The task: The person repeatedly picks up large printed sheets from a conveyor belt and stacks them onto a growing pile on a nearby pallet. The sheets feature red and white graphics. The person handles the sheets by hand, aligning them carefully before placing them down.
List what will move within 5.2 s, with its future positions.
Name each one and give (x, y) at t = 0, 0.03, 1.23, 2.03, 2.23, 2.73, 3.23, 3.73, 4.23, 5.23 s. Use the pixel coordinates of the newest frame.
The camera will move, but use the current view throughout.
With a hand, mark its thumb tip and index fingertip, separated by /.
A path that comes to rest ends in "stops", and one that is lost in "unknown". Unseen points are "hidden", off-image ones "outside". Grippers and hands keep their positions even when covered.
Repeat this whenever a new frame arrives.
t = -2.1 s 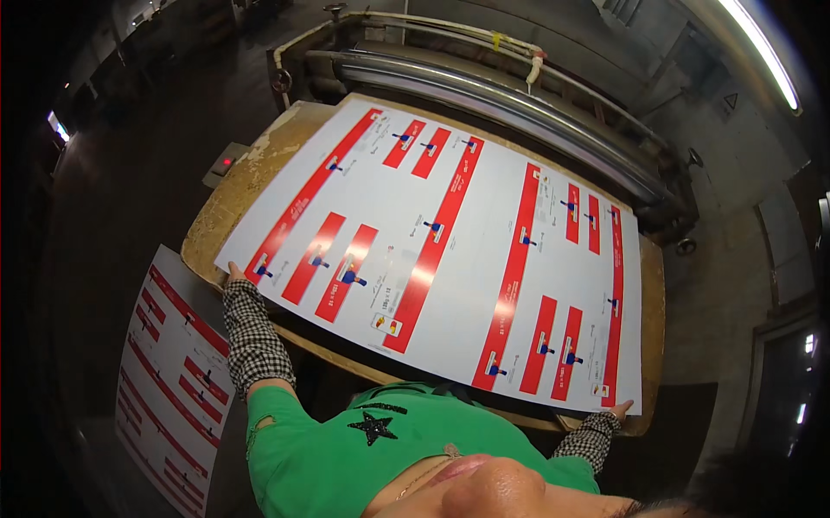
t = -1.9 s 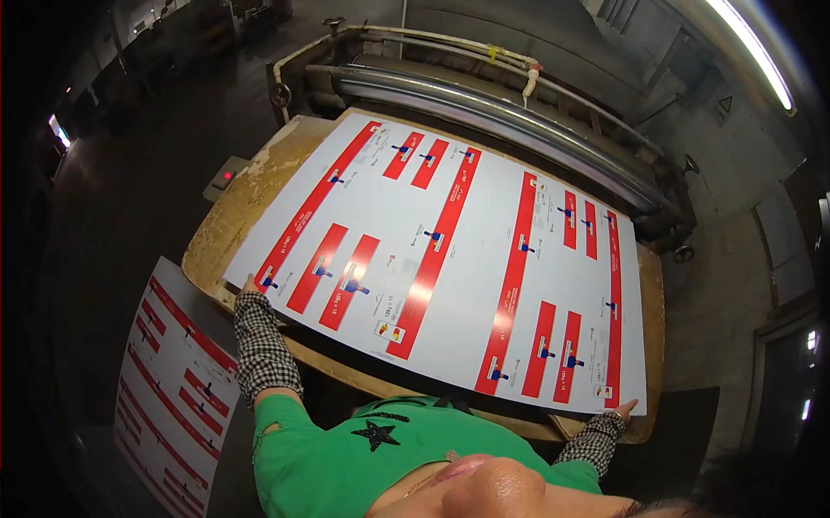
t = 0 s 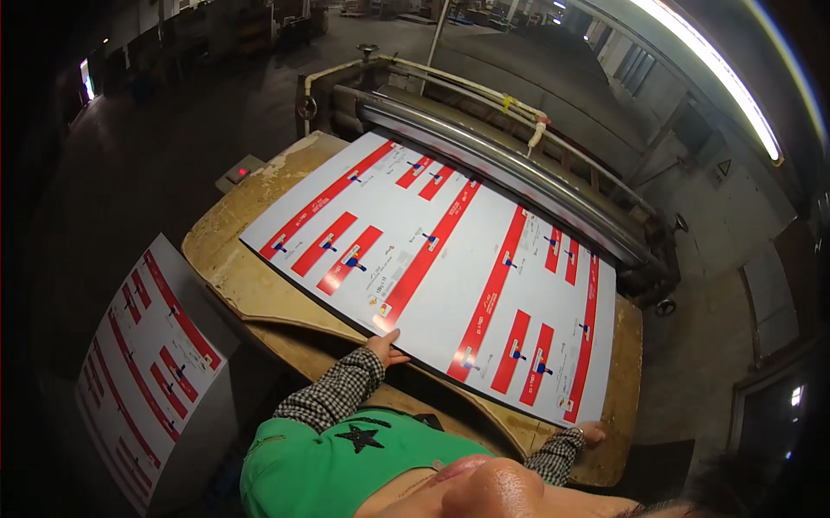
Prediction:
red and white printed sheet: hidden hidden hidden (453, 257) (460, 260) (487, 223) hidden hidden hidden hidden
red and white printed sheet: hidden hidden hidden hidden hidden (446, 295) (467, 270) (485, 262) hidden hidden
red and white printed sheet: hidden hidden hidden hidden hidden hidden hidden hidden (448, 313) (505, 245)
left hand: (397, 330)/(399, 333) (396, 331)/(398, 333) (392, 334)/(397, 336) (379, 344)/(389, 340) (385, 339)/(392, 341) (392, 343)/(396, 342) (376, 349)/(383, 351) (385, 371)/(393, 369) (372, 370)/(380, 368) (391, 376)/(398, 376)
right hand: (599, 410)/(593, 421) (596, 404)/(592, 412) (432, 336)/(436, 335) (419, 345)/(420, 334) (420, 353)/(420, 344) (398, 362)/(410, 329) (410, 352)/(417, 347) (398, 374)/(409, 353) (403, 379)/(403, 366) (415, 373)/(416, 364)

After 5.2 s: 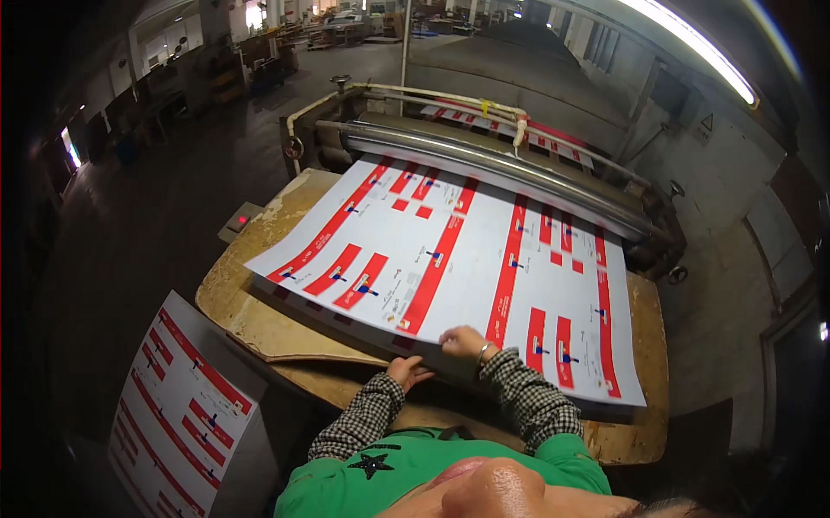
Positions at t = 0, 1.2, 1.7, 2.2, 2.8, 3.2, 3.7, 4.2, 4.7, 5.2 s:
red and white printed sheet: hidden hidden hidden hidden (470, 265) (473, 263) (485, 217) hidden hidden hidden
red and white printed sheet: hidden hidden hidden hidden hidden hidden (469, 287) (476, 259) (488, 236) hidden
right hand: (444, 347)/(442, 340) (444, 360)/(451, 351) (449, 331)/(448, 330) (444, 336)/(445, 332) (455, 350)/(453, 338) (452, 358)/(449, 344) (446, 368)/(444, 333) (452, 348)/(455, 344) (451, 325)/(457, 321) (441, 347)/(441, 345)

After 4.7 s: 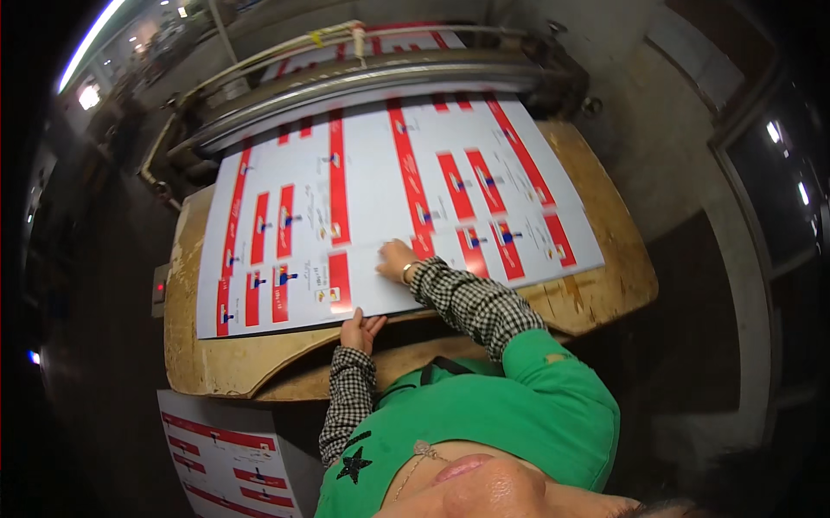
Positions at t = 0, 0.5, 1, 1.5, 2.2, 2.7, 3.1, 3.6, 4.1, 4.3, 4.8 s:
red and white printed sheet: hidden (374, 196) (358, 199) (352, 142) hidden hidden hidden hidden hidden hidden hidden
red and white printed sheet: hidden hidden hidden (363, 210) (349, 195) (344, 145) hidden hidden hidden hidden hidden
red and white printed sheet: hidden hidden hidden hidden hidden (363, 209) (358, 197) (355, 174) hidden hidden hidden
red and white printed sheet: hidden hidden hidden hidden hidden hidden hidden hidden (357, 197) (350, 197) (355, 158)
right hand: (380, 268)/(385, 258) (379, 299)/(379, 295) (382, 303)/(380, 293) (395, 320)/(375, 292) (383, 295)/(384, 285) (393, 311)/(378, 286) (392, 299)/(387, 290) (379, 269)/(385, 254) (391, 297)/(382, 282) (385, 287)/(381, 278) (379, 265)/(384, 252)

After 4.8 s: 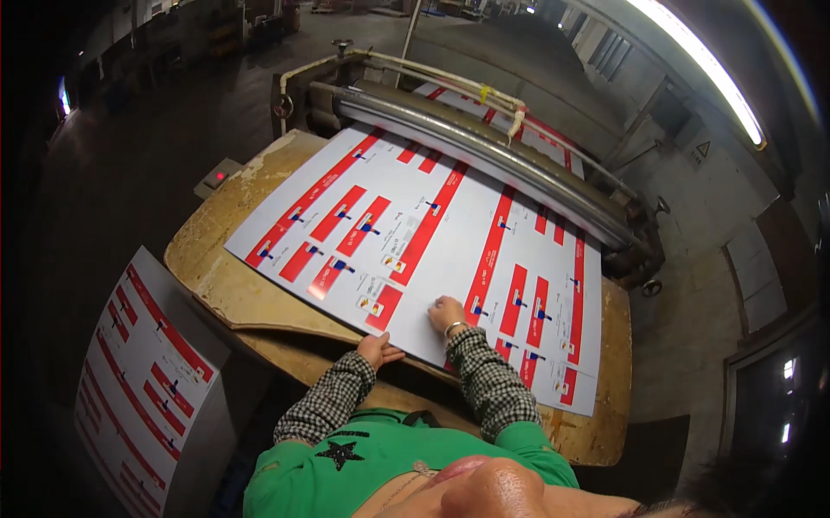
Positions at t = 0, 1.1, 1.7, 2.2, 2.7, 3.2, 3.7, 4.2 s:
red and white printed sheet: hidden (460, 232) (487, 190) hidden hidden hidden hidden hidden
red and white printed sheet: hidden hidden (460, 250) (464, 249) (477, 216) hidden hidden hidden
red and white printed sheet: hidden hidden hidden hidden (440, 281) (453, 257) stops
right hand: (425, 312)/(435, 304) (420, 327)/(420, 316) (416, 343)/(416, 332) (415, 342)/(416, 337) (399, 358)/(402, 321) (403, 349)/(407, 340) (406, 347)/(409, 342) (409, 348)/(412, 345)

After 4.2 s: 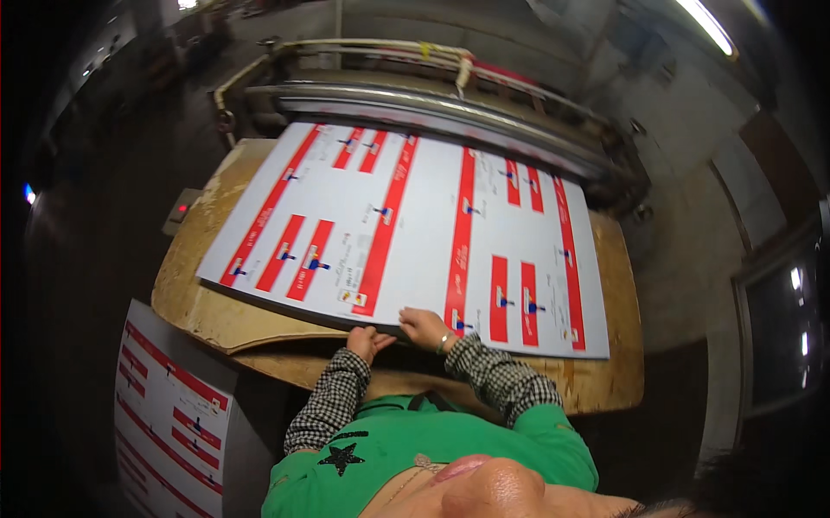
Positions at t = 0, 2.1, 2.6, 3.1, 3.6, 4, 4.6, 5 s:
red and white printed sheet: hidden (423, 212) (431, 183) hidden hidden hidden hidden hidden
red and white printed sheet: hidden hidden hidden (417, 220) (421, 210) (435, 171) hidden hidden
red and white printed sheet: hidden hidden hidden hidden hidden (419, 240) (432, 227) (434, 216)
right hand: (402, 326)/(406, 322) (408, 312)/(405, 304) (406, 302)/(411, 279) (417, 309)/(414, 303) (412, 312)/(411, 302) (402, 334)/(397, 308) (403, 330)/(405, 321) (405, 310)/(406, 302)

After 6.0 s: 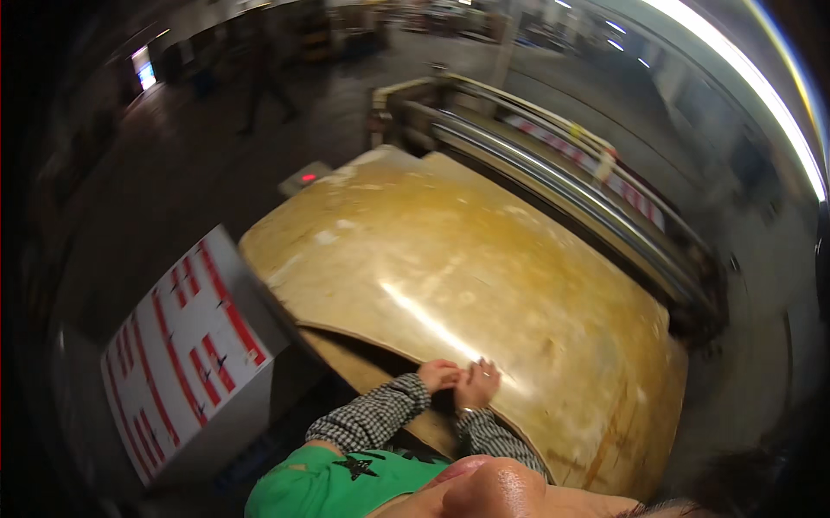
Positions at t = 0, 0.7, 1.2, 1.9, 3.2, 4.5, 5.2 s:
stack of red and white printed sheets: (175, 352) (175, 352) (175, 352) (175, 352) (168, 372) (159, 385) (177, 397)
left hand: (455, 367)/(457, 368) (262, 458)/(264, 456) outside (273, 483)/(283, 477) (196, 491)/(202, 497) (103, 456)/(103, 456) (118, 449)/(117, 445)
right hand: (466, 373)/(474, 365) (411, 295)/(411, 285) (304, 330)/(312, 316) (262, 315)/(275, 301) (264, 285)/(283, 284) (238, 356)/(263, 359) (356, 435)/(366, 435)

